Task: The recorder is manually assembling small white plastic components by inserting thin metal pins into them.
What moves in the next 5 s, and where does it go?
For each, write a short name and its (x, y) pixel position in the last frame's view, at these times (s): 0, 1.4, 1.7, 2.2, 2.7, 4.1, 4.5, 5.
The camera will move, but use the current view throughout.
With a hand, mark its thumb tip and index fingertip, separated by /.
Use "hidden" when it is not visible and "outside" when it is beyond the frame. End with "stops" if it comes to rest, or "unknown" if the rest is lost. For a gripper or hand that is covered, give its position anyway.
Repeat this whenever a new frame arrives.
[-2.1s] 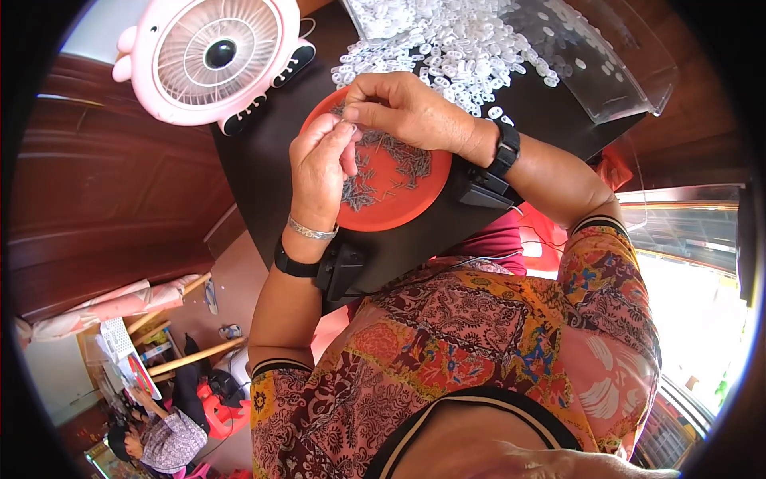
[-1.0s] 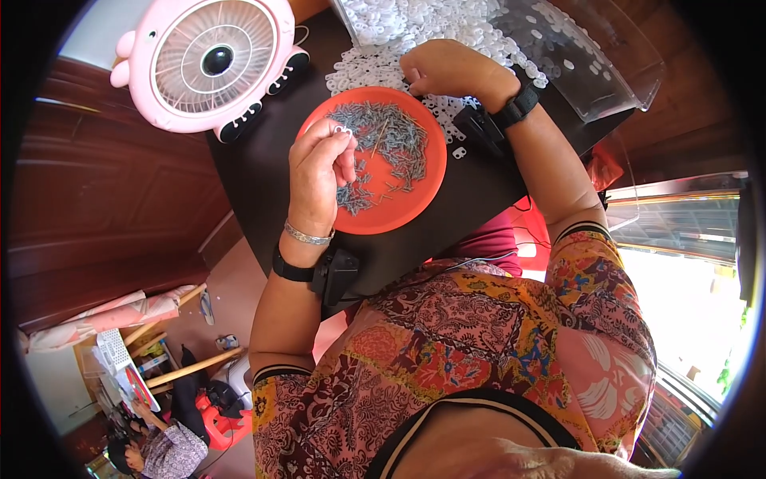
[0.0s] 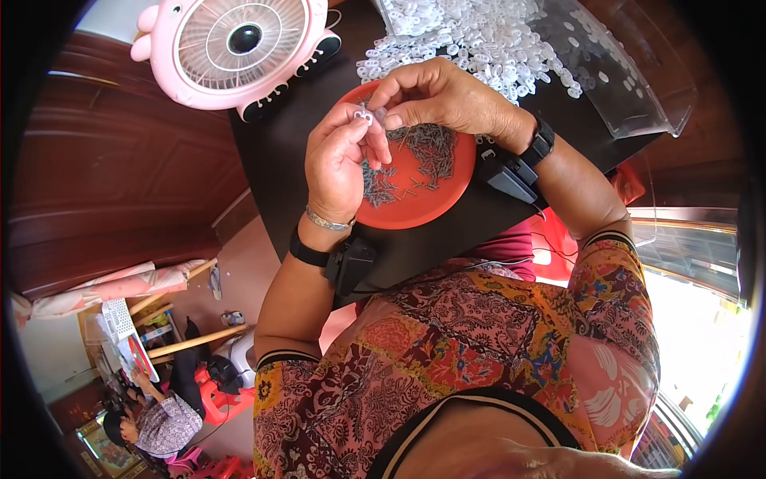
small white plastic piece: (363, 116) (378, 122) (379, 122) (379, 122) (375, 117) hidden hidden (383, 113)
left hand: (355, 119)/(374, 128) (378, 126)/(382, 140) (380, 125)/(384, 139) (380, 125)/(383, 141) (378, 124)/(384, 143) (371, 119)/(396, 130) (365, 121)/(394, 129) (368, 112)/(388, 119)
right hand: (388, 122)/(372, 111) (391, 100)/(375, 96) (390, 105)/(376, 101) (386, 116)/(372, 110) (387, 121)/(371, 110) (387, 138)/(376, 119) (384, 140)/(377, 123) (388, 133)/(384, 102)

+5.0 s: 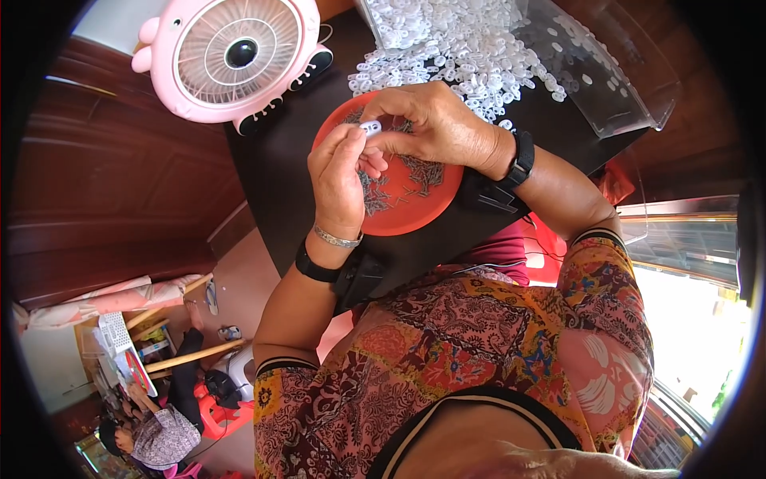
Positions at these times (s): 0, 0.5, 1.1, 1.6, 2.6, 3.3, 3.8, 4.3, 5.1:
small white plastic piece: hidden hidden hidden hidden (370, 147) (359, 142) (371, 148) (372, 148) (382, 158)
left hand: (356, 129)/(375, 135) (358, 130)/(382, 138) (355, 128)/(377, 138) (349, 126)/(368, 131) (367, 146)/(374, 158) (356, 142)/(366, 153) (368, 147)/(377, 162) (369, 148)/(379, 160) (379, 159)/(380, 172)
right hand: (375, 148)/(371, 119) outside (441, 74)/(437, 70) (409, 79)/(417, 77) (388, 153)/(383, 148) (410, 197)/(399, 193) (391, 124)/(376, 123) (380, 135)/(379, 139) (381, 150)/(391, 153)

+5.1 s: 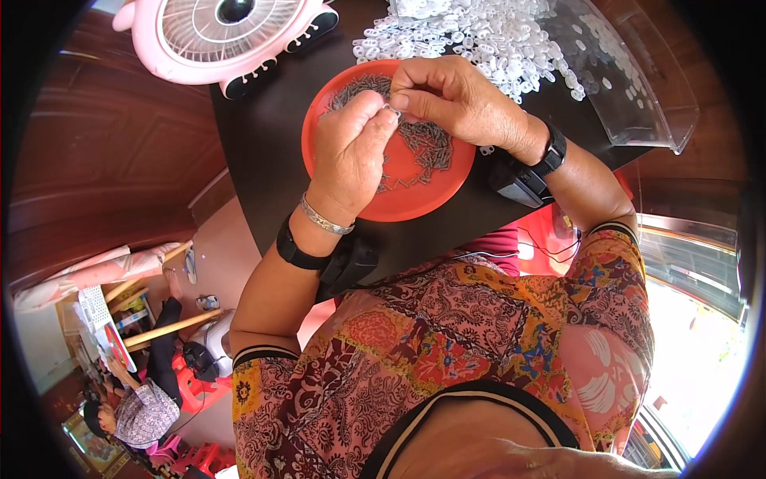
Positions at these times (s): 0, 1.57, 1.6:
small white plastic piece: (394, 113) (384, 96) (386, 97)
left hand: (391, 112)/(390, 128) (376, 92)/(385, 111) (377, 94)/(387, 111)
right hand: (394, 103)/(404, 108) (441, 50)/(434, 42) (433, 53)/(426, 44)

